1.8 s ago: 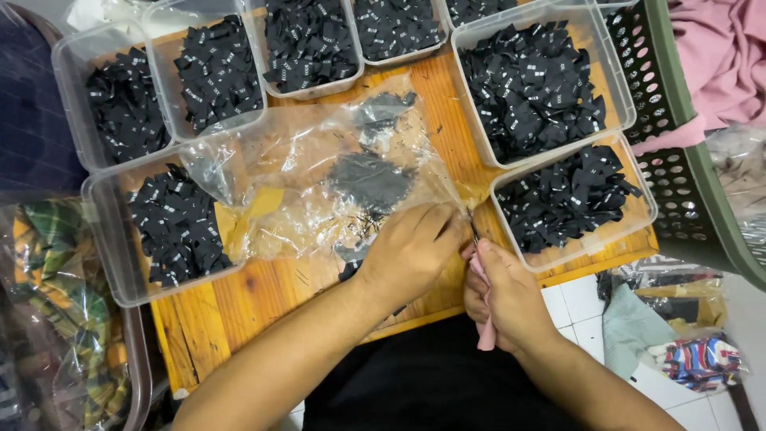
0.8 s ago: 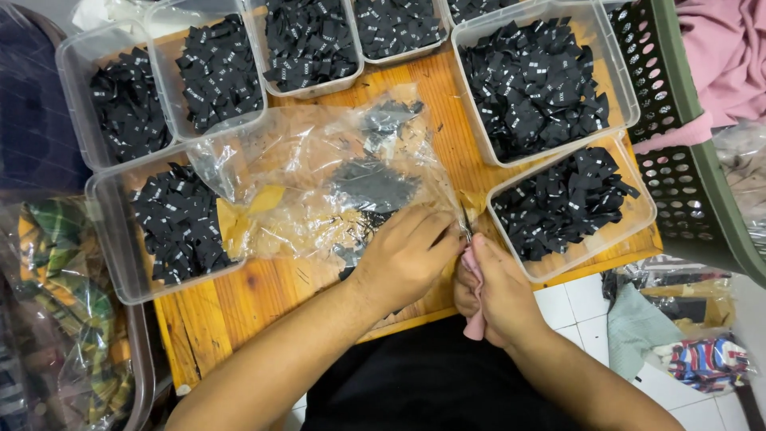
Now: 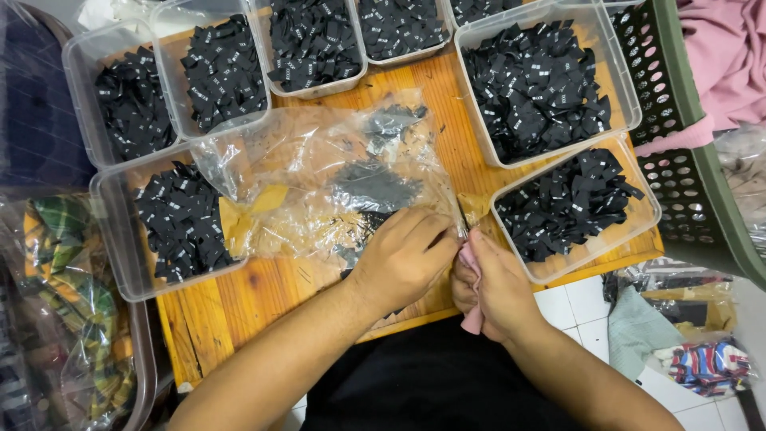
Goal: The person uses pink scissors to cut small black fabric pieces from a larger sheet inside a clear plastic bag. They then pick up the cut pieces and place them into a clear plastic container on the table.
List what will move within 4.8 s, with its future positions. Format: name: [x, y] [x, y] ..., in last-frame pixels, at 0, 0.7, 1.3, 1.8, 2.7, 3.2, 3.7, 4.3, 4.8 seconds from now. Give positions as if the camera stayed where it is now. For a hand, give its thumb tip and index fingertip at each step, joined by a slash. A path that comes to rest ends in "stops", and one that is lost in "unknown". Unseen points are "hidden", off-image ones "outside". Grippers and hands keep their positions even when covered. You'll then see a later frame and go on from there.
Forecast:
pink-handled thread snips: [469, 261] [478, 285] [670, 209] [687, 224] [689, 243] [704, 241] [671, 222] [362, 320] [234, 330]
clear plastic bag with yellow tape and black scraps: [328, 182] [322, 178] [322, 180] [343, 175] [336, 182] stops
clear plastic container of black labels: [573, 207] [573, 207] [565, 212] [584, 212] [588, 234] [597, 227] [568, 211] [453, 326] [453, 326]
scrap of yellow tape: [475, 206] [475, 206] [475, 206] [475, 206] [497, 224] [505, 226] [402, 280] outside hidden
left hand: [457, 242]/[451, 240] [447, 216]/[449, 213] [455, 233]/[433, 213] [435, 226]/[450, 194] [477, 237]/[481, 230] [475, 219]/[485, 224] [403, 275]/[407, 261] [204, 401]/[217, 377] [183, 367]/[182, 348]
right hand: [476, 232]/[463, 257] [472, 276]/[470, 302] [631, 198]/[651, 200] [647, 209]/[673, 211] [653, 228]/[659, 239] [663, 227]/[673, 238] [640, 212]/[647, 212] [368, 322]/[355, 292] [279, 331]/[248, 303]

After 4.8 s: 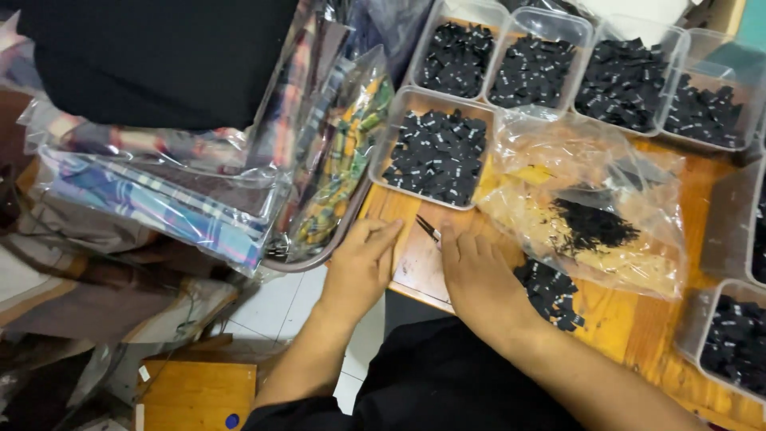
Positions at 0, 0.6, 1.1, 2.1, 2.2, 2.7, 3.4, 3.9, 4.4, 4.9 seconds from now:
pink-handled thread snips: [438, 239] [506, 264] stops
clear plastic bag with yellow tape and black scraps: [580, 198] [580, 198] [580, 198] [582, 192] [575, 195] [612, 222] [631, 226] [613, 226] [603, 237] [621, 227]
left hand: [391, 237]/[403, 224] [406, 218]/[407, 205] [392, 219]/[392, 212] [524, 202]/[497, 175] [525, 201]/[497, 169] [571, 203]/[534, 173] [574, 180]/[549, 178] [546, 200]/[550, 189] [532, 190]/[536, 187] [571, 178]/[568, 172]
right hand: [453, 266]/[448, 229] [626, 249]/[641, 231] [646, 247]/[682, 243] [628, 216]/[638, 168] [613, 196]/[616, 175] [667, 114]/[663, 132] [595, 168]/[589, 132] [578, 151]/[572, 142] [576, 169]/[581, 162] [583, 163]/[568, 152]

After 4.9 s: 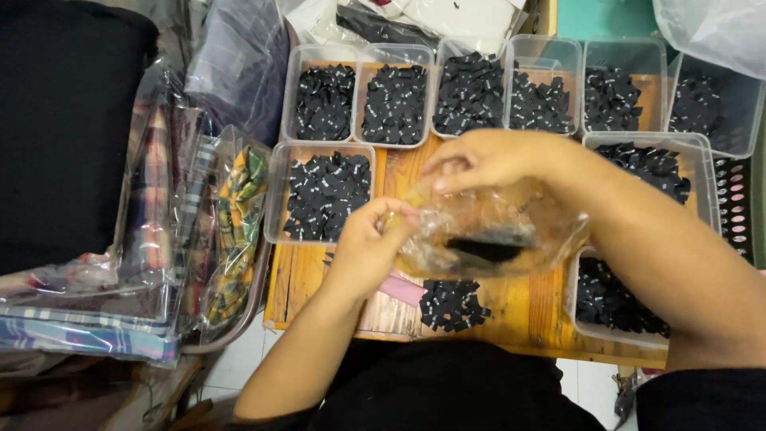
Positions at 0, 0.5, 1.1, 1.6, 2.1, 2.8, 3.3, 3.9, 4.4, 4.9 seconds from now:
clear plastic bag with yellow tape and black scraps: [488, 230] [463, 210] [474, 203] [468, 204] [458, 197] [460, 207] [463, 208] [460, 210] stops
left hand: [419, 216]/[419, 208] [411, 208]/[411, 205] [471, 278]/[481, 194] [412, 232]/[433, 232] [418, 228]/[428, 206] [429, 246]/[438, 234] [432, 255]/[432, 234] [426, 224]/[437, 205] [434, 261]/[442, 177] [438, 261]/[454, 181]
right hand: [433, 192]/[428, 177] [550, 232]/[523, 185] [555, 234]/[554, 223] [556, 208]/[570, 207] [555, 217]/[560, 208] [505, 202]/[509, 179] [494, 234]/[507, 170] [498, 245]/[511, 189] [499, 244]/[498, 174] [481, 278]/[479, 171]

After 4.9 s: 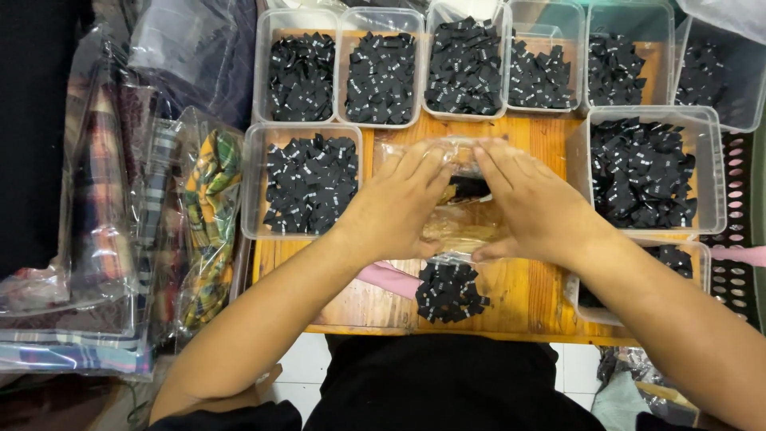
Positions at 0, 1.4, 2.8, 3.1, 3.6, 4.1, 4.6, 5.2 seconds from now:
clear plastic bag with yellow tape and black scraps: [457, 201] [469, 207] [491, 177] [504, 202] [520, 203] [526, 209] [486, 188] [502, 170]
left hand: [434, 252]/[451, 165] [451, 255]/[443, 162] [398, 231]/[399, 215] [460, 276]/[423, 224] [454, 191]/[408, 105] [423, 192]/[415, 127] [446, 179]/[430, 121] [411, 164]/[414, 159]
right hand: [480, 267]/[478, 153] [493, 286]/[513, 190] [547, 241]/[605, 186] [534, 237]/[559, 211] [569, 198]/[542, 180] [583, 174]/[551, 170] [518, 156]/[485, 150] [458, 272]/[473, 221]

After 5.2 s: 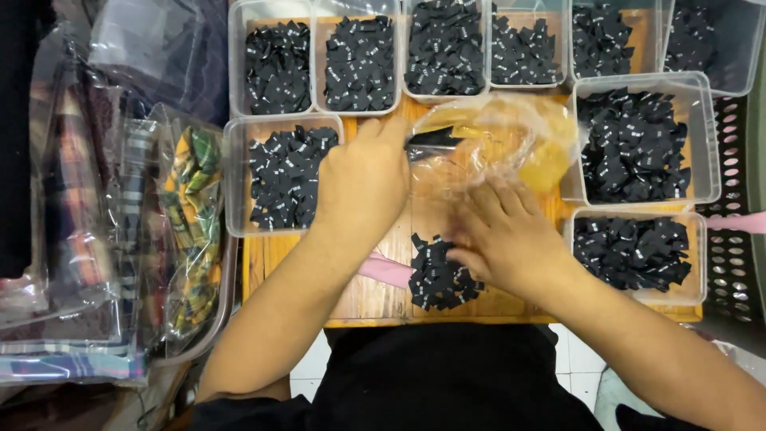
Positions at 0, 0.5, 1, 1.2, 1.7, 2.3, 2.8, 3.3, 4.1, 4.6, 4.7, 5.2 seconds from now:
clear plastic bag with yellow tape and black scraps: [485, 150] [488, 159] [475, 161] [480, 153] [472, 152] [453, 144] [453, 141] [475, 170] [467, 163] [465, 186] [471, 187] [474, 202]
left hand: [390, 149]/[393, 143] [403, 160]/[402, 106] [392, 128]/[396, 127] [384, 130]/[400, 114] [374, 138]/[397, 69] [390, 179]/[370, 132] [390, 181]/[317, 131] [391, 193]/[372, 139] [382, 208]/[370, 165] [376, 199]/[378, 190] [373, 198]/[380, 194] [382, 204]/[396, 201]
right hand: [448, 257]/[460, 204] [453, 249]/[460, 214] [428, 287]/[420, 208] [425, 274]/[428, 194] [503, 254]/[504, 240] [496, 250]/[505, 253] [513, 165]/[473, 123] [444, 186]/[414, 172] [479, 159]/[509, 113] [436, 181]/[444, 180] [435, 174]/[438, 178] [438, 142]/[448, 169]

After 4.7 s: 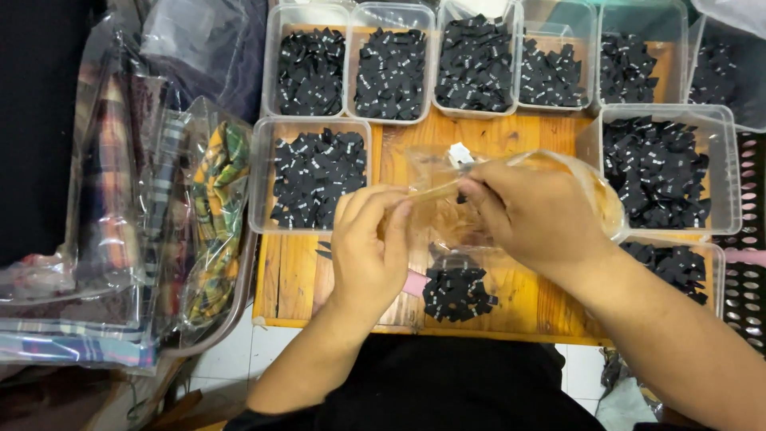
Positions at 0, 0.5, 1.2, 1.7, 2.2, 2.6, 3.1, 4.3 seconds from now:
clear plastic bag with yellow tape and black scraps: [503, 201] [501, 216] [493, 191] [465, 190] [467, 225] [496, 232] [514, 193] [504, 227]
left hand: [405, 205]/[411, 201] [410, 212]/[425, 209] [419, 219]/[413, 187] [388, 212]/[398, 181] [398, 248]/[382, 178] [455, 213]/[476, 166] [433, 210]/[455, 156] [413, 210]/[451, 150]
right hand: [467, 185]/[468, 190] [468, 155]/[475, 182] [429, 214]/[432, 139] [497, 155]/[464, 131] [468, 201]/[481, 158] [482, 171]/[475, 127] [548, 197]/[590, 165] [585, 200]/[576, 196]

